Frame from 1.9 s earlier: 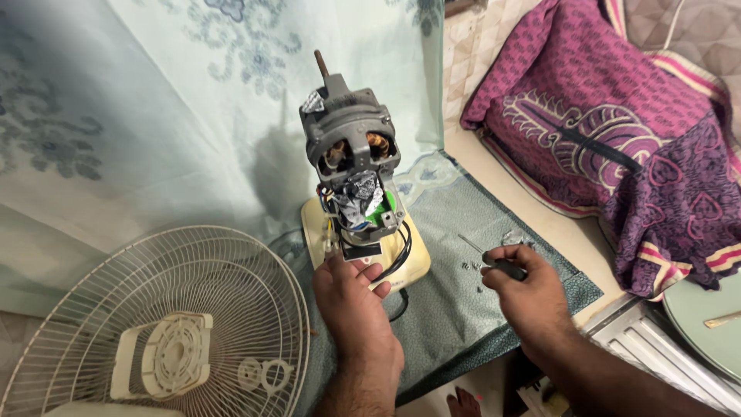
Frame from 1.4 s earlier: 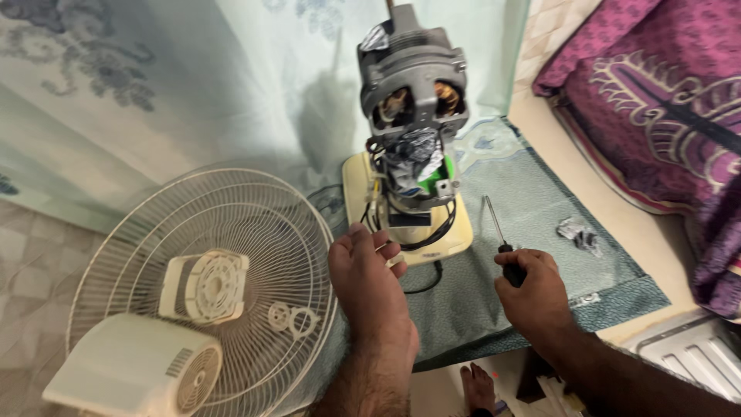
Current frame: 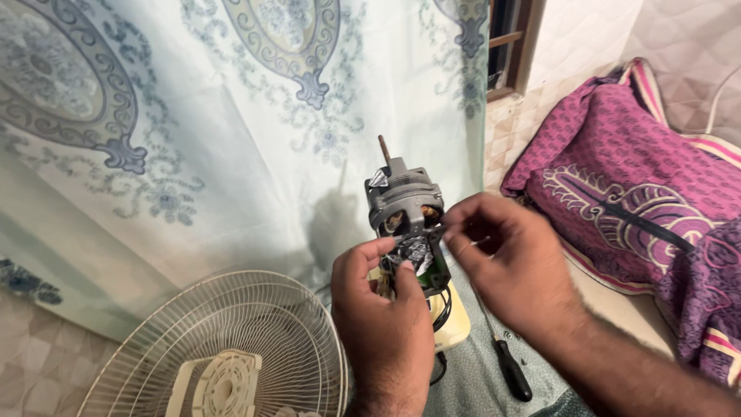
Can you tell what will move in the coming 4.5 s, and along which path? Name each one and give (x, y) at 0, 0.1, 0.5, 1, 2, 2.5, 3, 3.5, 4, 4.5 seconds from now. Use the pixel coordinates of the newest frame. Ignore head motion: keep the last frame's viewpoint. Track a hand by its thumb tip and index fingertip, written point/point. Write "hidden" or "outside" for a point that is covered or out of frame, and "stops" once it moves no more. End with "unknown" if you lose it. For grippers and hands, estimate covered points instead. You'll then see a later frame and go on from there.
large crumpled printed foil piece: (415, 250) (416, 252) (416, 253) (414, 257) (427, 253) (449, 253) (461, 251) (446, 254) (466, 246) (490, 248)
left hand: (406, 265)/(390, 245) (411, 269)/(394, 248) (414, 269)/(401, 247) (415, 277)/(396, 250) (401, 265)/(397, 262) (402, 265)/(401, 263) (400, 264)/(402, 265) (434, 264)/(420, 277) (471, 261)/(466, 265) (495, 264)/(472, 256)
right hand: (448, 238)/(450, 231) (448, 258)/(444, 236) (432, 276)/(424, 243) (435, 267)/(434, 254) (454, 256)/(450, 256) (471, 253)/(465, 253) (484, 257)/(477, 256) (483, 252)/(473, 253) (492, 250)/(495, 246) (529, 249)/(517, 231)

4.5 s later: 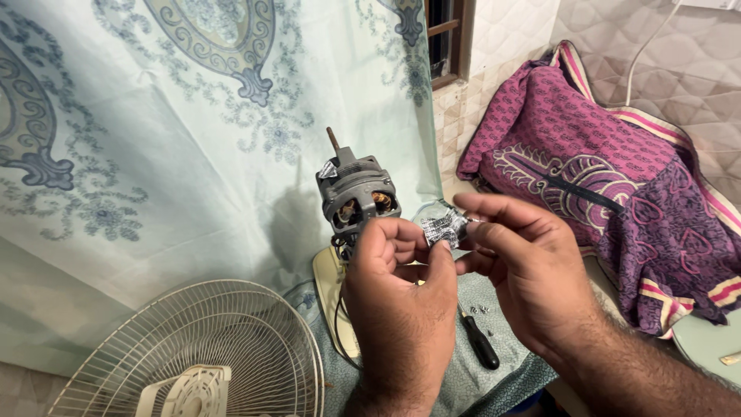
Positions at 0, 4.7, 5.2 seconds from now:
large crumpled printed foil piece: (443, 227) (491, 239) (496, 241)
right hand: (478, 224)/(467, 208) (500, 232)/(498, 231) (507, 241)/(503, 238)

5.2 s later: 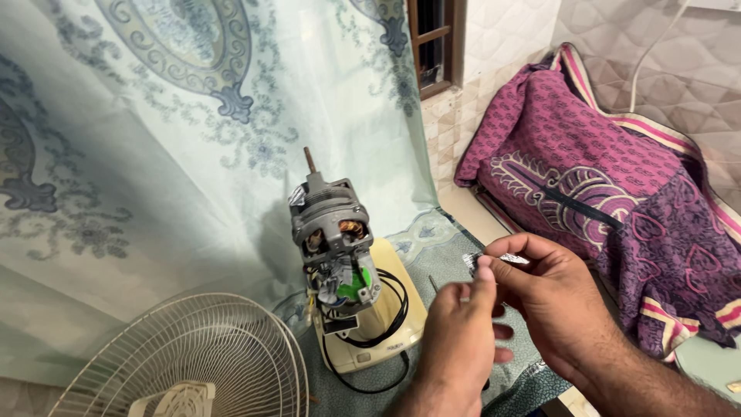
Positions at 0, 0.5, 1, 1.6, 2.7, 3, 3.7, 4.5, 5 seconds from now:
large crumpled printed foil piece: (480, 262) (505, 258) (492, 262) (482, 259) (470, 261) (460, 258) (458, 259) (465, 265) (461, 266)
left hand: (486, 275)/(494, 296) (492, 254)/(498, 269) (480, 260)/(492, 267) (470, 256)/(483, 256) (455, 260)/(471, 264) (449, 259)/(453, 265) (447, 264)/(453, 264) stops
right hand: (491, 263)/(487, 259) (492, 272)/(493, 254) (490, 281)/(485, 253) (501, 264)/(495, 246) (522, 261)/(509, 239) (520, 253)/(512, 237) (529, 257)/(519, 252) (535, 248)/(533, 264) (520, 268)/(509, 257)

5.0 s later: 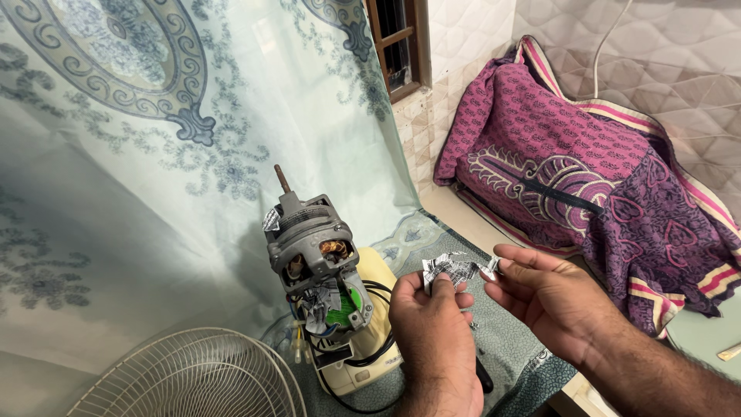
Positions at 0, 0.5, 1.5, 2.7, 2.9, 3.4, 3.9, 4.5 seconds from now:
large crumpled printed foil piece: (452, 270) (457, 273) (457, 291) (463, 307) (466, 307) (467, 306) (464, 298) (456, 310)
left hand: (443, 272)/(444, 274) (448, 274)/(448, 277) (450, 289)/(451, 293) (456, 294)/(452, 299) (459, 293)/(455, 299) (462, 293)/(458, 298) (460, 290)/(462, 298) (449, 305)/(464, 302)
right hand: (510, 265)/(498, 254) (513, 271)/(503, 259) (534, 273)/(545, 278) (536, 279)/(531, 273) (518, 271)/(511, 271) (486, 293)/(471, 275) (513, 273)/(506, 265) (536, 281)/(523, 280)

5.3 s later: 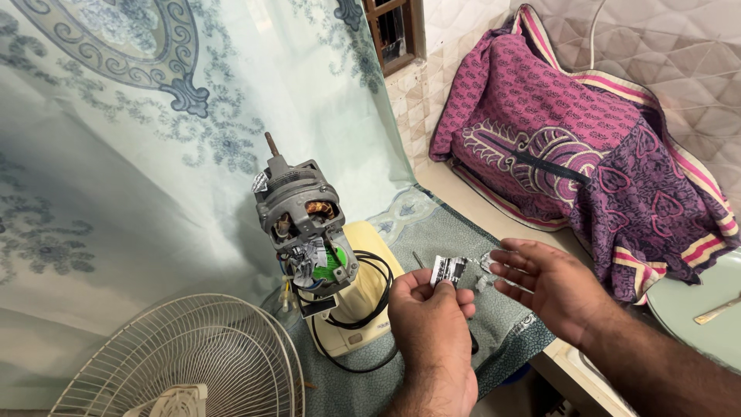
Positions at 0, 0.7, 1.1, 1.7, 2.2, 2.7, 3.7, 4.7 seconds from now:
large crumpled printed foil piece: (447, 271) (455, 279) (489, 271) (477, 288) stops
left hand: (445, 277)/(437, 273) (451, 281)/(448, 282) (447, 286)/(440, 282) (442, 285)/(437, 281) (416, 289)/(412, 284) (360, 304)/(358, 303) (322, 270)/(303, 259) (336, 268)/(311, 261)
right hand: (518, 244)/(502, 246) (476, 272)/(466, 263) (508, 274)/(507, 274) (515, 271)/(511, 272) (490, 272)/(486, 271) (417, 248)/(413, 249) (332, 251)/(344, 234) (346, 245)/(350, 246)

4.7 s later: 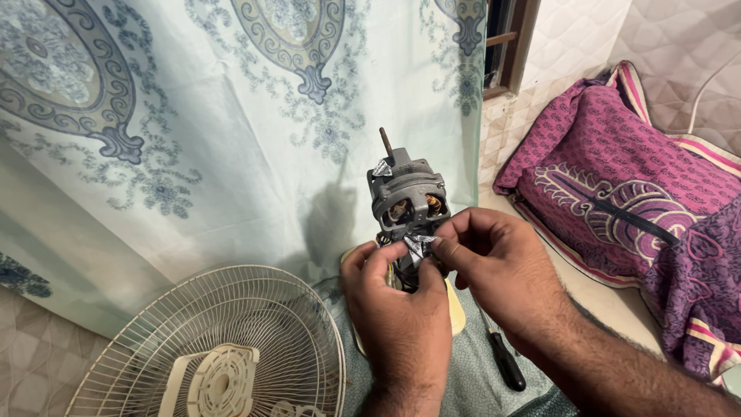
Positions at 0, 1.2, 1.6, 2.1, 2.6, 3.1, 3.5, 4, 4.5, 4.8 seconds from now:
small printed foil strip: (418, 246) (492, 271) (571, 228) (559, 247) (561, 271) (562, 304) stops
left hand: (424, 263)/(400, 251) (438, 265)/(432, 259) (460, 255)/(454, 244) (459, 262)/(436, 226) (432, 264)/(419, 234) (411, 273)/(400, 245) (410, 270)/(397, 251) (422, 268)/(398, 253) (415, 265)/(395, 247) (408, 260)/(396, 249)
right hand: (437, 243)/(438, 246) (472, 246)/(464, 246) (489, 251)/(481, 241) (534, 264)/(530, 262) (544, 289)/(540, 282) (541, 288)/(539, 282) (525, 267)/(517, 265) (456, 269)/(447, 243) (439, 280)/(427, 262) (440, 282)/(427, 263)

